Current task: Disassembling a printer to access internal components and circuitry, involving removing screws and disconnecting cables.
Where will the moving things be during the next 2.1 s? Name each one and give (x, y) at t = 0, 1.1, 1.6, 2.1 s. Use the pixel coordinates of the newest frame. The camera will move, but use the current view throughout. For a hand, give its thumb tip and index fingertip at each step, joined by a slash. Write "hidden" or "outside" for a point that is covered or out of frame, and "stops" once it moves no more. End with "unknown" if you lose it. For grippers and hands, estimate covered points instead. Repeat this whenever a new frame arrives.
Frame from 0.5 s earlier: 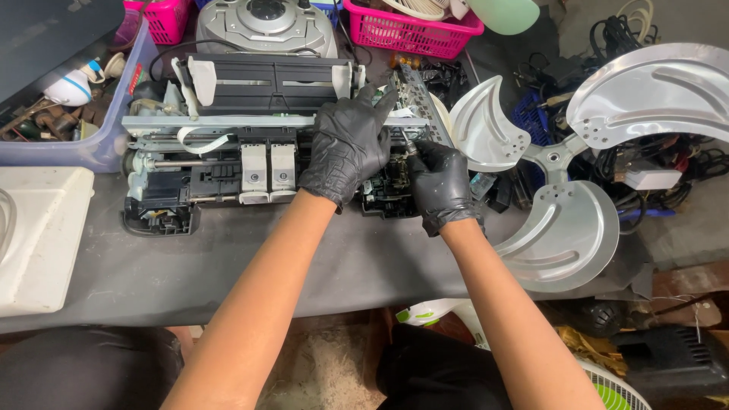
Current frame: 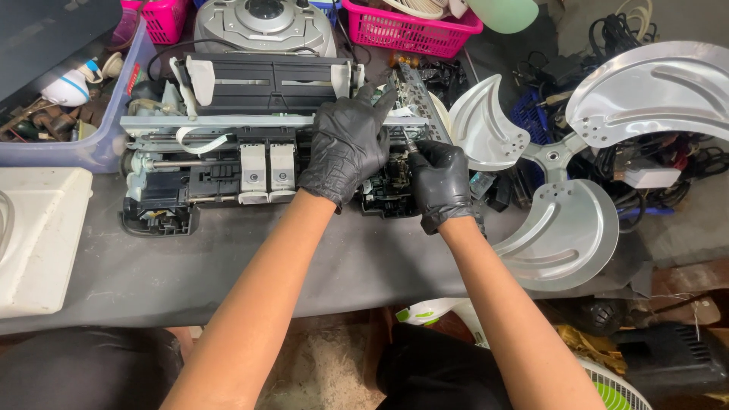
orange-handled pliers: (412, 149) (407, 150) (408, 159) (409, 169)
right hand: (407, 149)/(407, 148) (402, 148)/(400, 155) (398, 164)/(408, 146) (403, 151)/(407, 148)

